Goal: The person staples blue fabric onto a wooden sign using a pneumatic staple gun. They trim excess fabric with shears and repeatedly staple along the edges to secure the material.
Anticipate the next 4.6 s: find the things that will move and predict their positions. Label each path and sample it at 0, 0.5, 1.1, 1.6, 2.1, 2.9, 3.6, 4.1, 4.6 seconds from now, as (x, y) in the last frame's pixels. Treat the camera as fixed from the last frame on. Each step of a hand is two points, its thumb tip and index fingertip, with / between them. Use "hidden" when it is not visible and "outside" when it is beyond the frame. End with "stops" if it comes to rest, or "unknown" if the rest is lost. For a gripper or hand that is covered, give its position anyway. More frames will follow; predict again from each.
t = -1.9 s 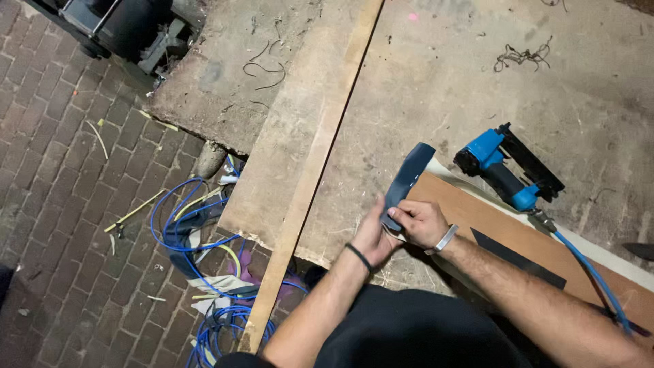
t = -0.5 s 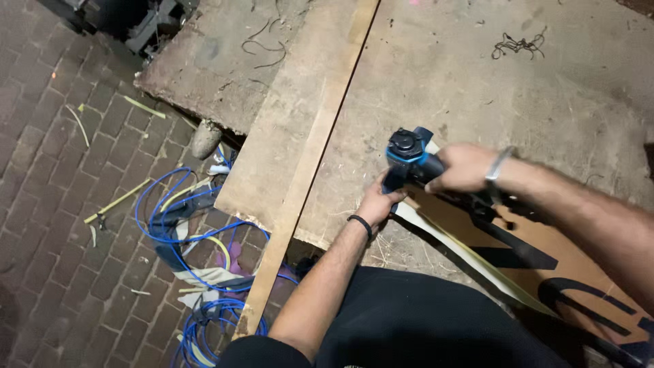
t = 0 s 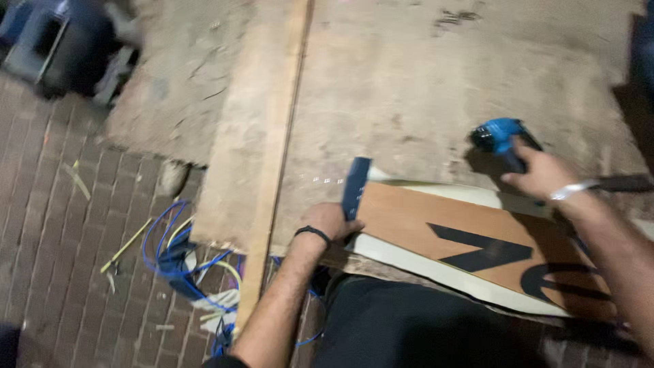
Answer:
wooden sign wrapped in blue fabric: (577, 271) outside outside outside (598, 259) stops
blue pneumatic staple gun: (514, 151) (511, 167) stops
large metal shears: (628, 184) (632, 177) (614, 175) (547, 222) (455, 221) (451, 215) (398, 249) (379, 215) (384, 207)
left hand: (357, 227)/(337, 221) (372, 233)/(348, 215) (390, 221)/(357, 192) (371, 190)/(388, 160) (382, 183)/(385, 177) (382, 177)/(384, 173) (360, 177)/(351, 162) (354, 175)/(338, 161) (351, 173)/(339, 162)
right hand: (506, 181)/(518, 143) (637, 184)/(622, 173) (631, 204)/(631, 191) (548, 251)/(558, 244) (464, 248)/(488, 233) (458, 238)/(478, 227) (423, 273)/(417, 293) (391, 236)/(384, 258) (396, 226)/(392, 247)

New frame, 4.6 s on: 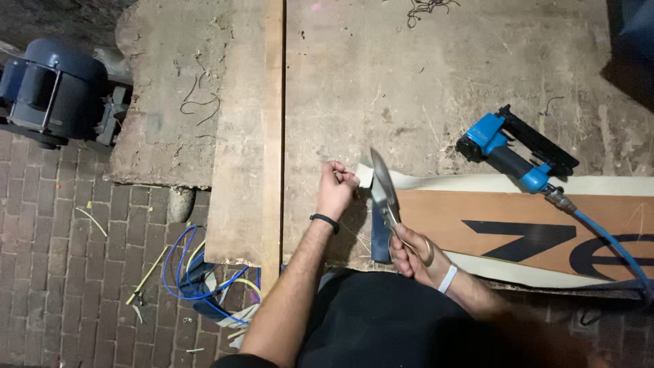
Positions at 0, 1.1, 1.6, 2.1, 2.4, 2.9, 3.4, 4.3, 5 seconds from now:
wooden sign wrapped in blue fabric: (618, 235) (619, 232) (612, 242) (607, 242) (616, 235) (609, 237) (595, 242) (605, 247) (599, 231)
blue pneumatic staple gun: (514, 149) (514, 149) (514, 149) (514, 149) (506, 141) (419, 218) (384, 226) (524, 222) (524, 222)
large metal shears: (389, 210) (403, 109) stops
small white fabric scrap: (364, 175) (329, 145) stops
left hand: (355, 179)/(342, 169) (385, 201)/(387, 208) (380, 210)/(384, 204) (384, 210)/(370, 228) (381, 215)/(369, 225) (379, 216)/(370, 216) (374, 218)/(367, 216) (372, 258)/(365, 250) (375, 228)/(368, 235)
right hand: (403, 226)/(403, 248) (394, 185)/(395, 182) (400, 219)/(395, 216) (413, 230)/(405, 224) (502, 180)/(523, 133) (409, 227)/(426, 232) (380, 235)/(383, 233) (427, 256)/(415, 238) (386, 243)/(380, 226)

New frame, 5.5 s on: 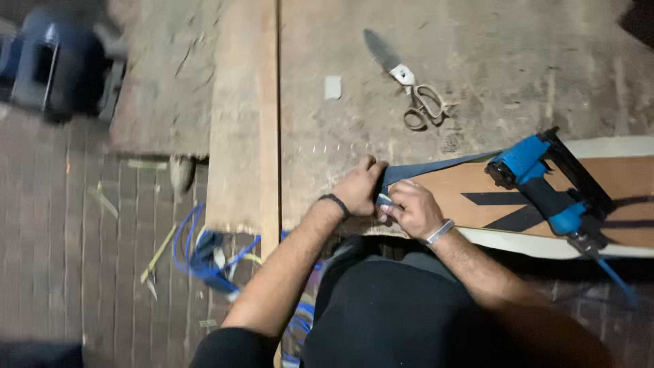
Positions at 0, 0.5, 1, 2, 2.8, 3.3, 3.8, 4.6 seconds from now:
wooden sign wrapped in blue fabric: (625, 199) (645, 193) (653, 198) outside (574, 187) (574, 187) (574, 187) (602, 163)
blue pneumatic staple gun: (549, 184) (560, 179) (417, 250) (509, 272) outside outside outside outside
large metal shears: (404, 76) (404, 76) (404, 76) (404, 76) (412, 71) (646, 146) outside outside
left hand: (384, 213)/(384, 163) (387, 192)/(386, 172) (384, 188)/(385, 170) (347, 172)/(356, 163) (420, 83)/(389, 65) (625, 174)/(618, 172) outside outside
right hand: (382, 209)/(389, 206) (514, 203)/(562, 161) (397, 269)/(404, 270) (476, 285)/(488, 279) outside outside outside outside

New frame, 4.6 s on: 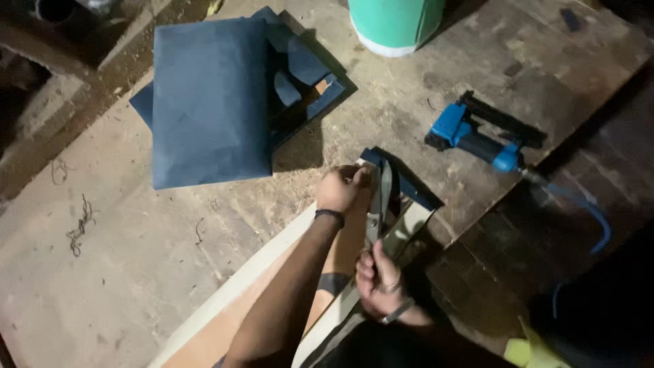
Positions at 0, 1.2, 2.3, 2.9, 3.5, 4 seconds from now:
wooden sign wrapped in blue fabric: (240, 322) (250, 344) (253, 325) (245, 344) (250, 347) (252, 342)
large metal shears: (376, 220) (423, 247) (498, 279) (474, 307) (490, 307) (496, 311)
left hand: (365, 171)/(358, 171) (387, 204)/(382, 207) (418, 298)/(410, 291) (420, 260)/(420, 271) (426, 268)/(428, 270) (428, 266)/(430, 269)
right hand: (381, 246)/(372, 268) (455, 279)/(461, 294) (521, 310)/(531, 327) (490, 340)/(497, 356) (512, 341)/(529, 361) (516, 350)/(537, 365)

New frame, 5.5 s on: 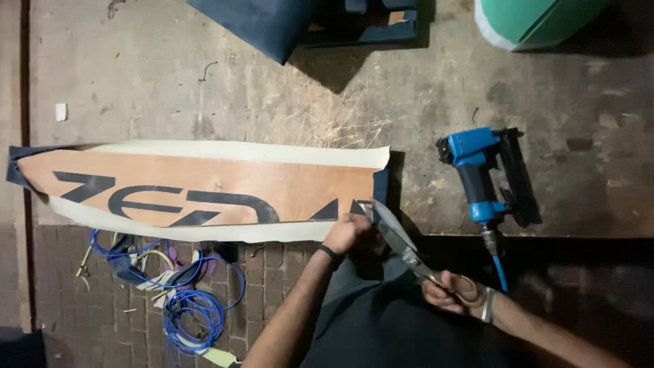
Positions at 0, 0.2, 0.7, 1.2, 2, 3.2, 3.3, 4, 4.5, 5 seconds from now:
wooden sign wrapped in blue fabric: (199, 190) (204, 190) (179, 209) (154, 187) (276, 199) (232, 214) (191, 211) (173, 195) (162, 186) (161, 182)
blue pneumatic staple gun: (483, 176) (483, 176) (483, 176) (483, 176) (483, 176) (483, 176) (483, 176) (471, 147) (384, 204) (415, 205)
large metal shears: (411, 258) (409, 251) (410, 141) (402, 119) stops
left hand: (368, 229)/(363, 236) (370, 230)/(367, 237) (311, 157)/(312, 142) (319, 148)/(323, 137) (343, 156)/(358, 169) (358, 183)/(380, 170) (362, 181)/(378, 170) (368, 169)/(365, 145) (354, 150)/(359, 145) (362, 170)/(362, 144)
right hand: (453, 274)/(447, 295) (438, 277)/(439, 291) (387, 163)/(402, 168) (358, 176)/(376, 172) (338, 175)/(373, 160) (363, 189)/(356, 195) (370, 188)/(364, 190) (448, 172)/(481, 149) (362, 215)/(370, 194) (396, 208)/(412, 203)

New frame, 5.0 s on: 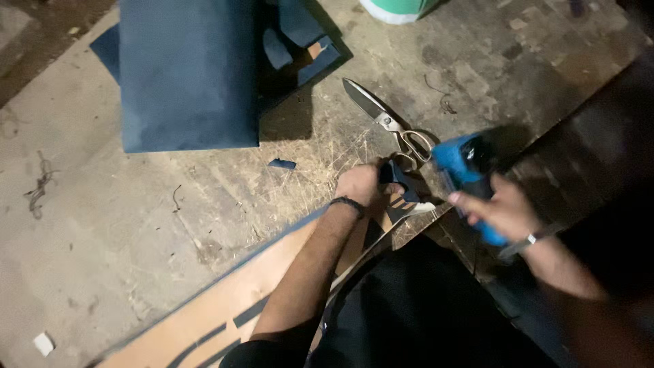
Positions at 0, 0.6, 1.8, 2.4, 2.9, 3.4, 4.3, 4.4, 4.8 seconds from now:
wooden sign wrapped in blue fabric: (225, 317) (250, 302) (258, 315) (266, 305) (255, 319) (254, 308) (259, 308) (260, 304) (251, 311)
blue pneumatic staple gun: (472, 184) (533, 132) (533, 132) (533, 132) (533, 132) (525, 107) (490, 221) (486, 212) (484, 210)
left hand: (397, 186)/(379, 165) (403, 262)/(404, 247) (428, 207)/(402, 165) (431, 208)/(406, 166) (419, 229)/(410, 198) (423, 194)/(411, 187) (431, 187)/(424, 180) stops
right hand: (454, 199)/(461, 186) (438, 214)/(439, 202) (429, 218)/(428, 216) (428, 224)/(436, 232) (411, 205)/(420, 215) (498, 137)/(514, 114) (484, 243)/(488, 234) (485, 243)/(491, 237) (479, 235)/(487, 229)

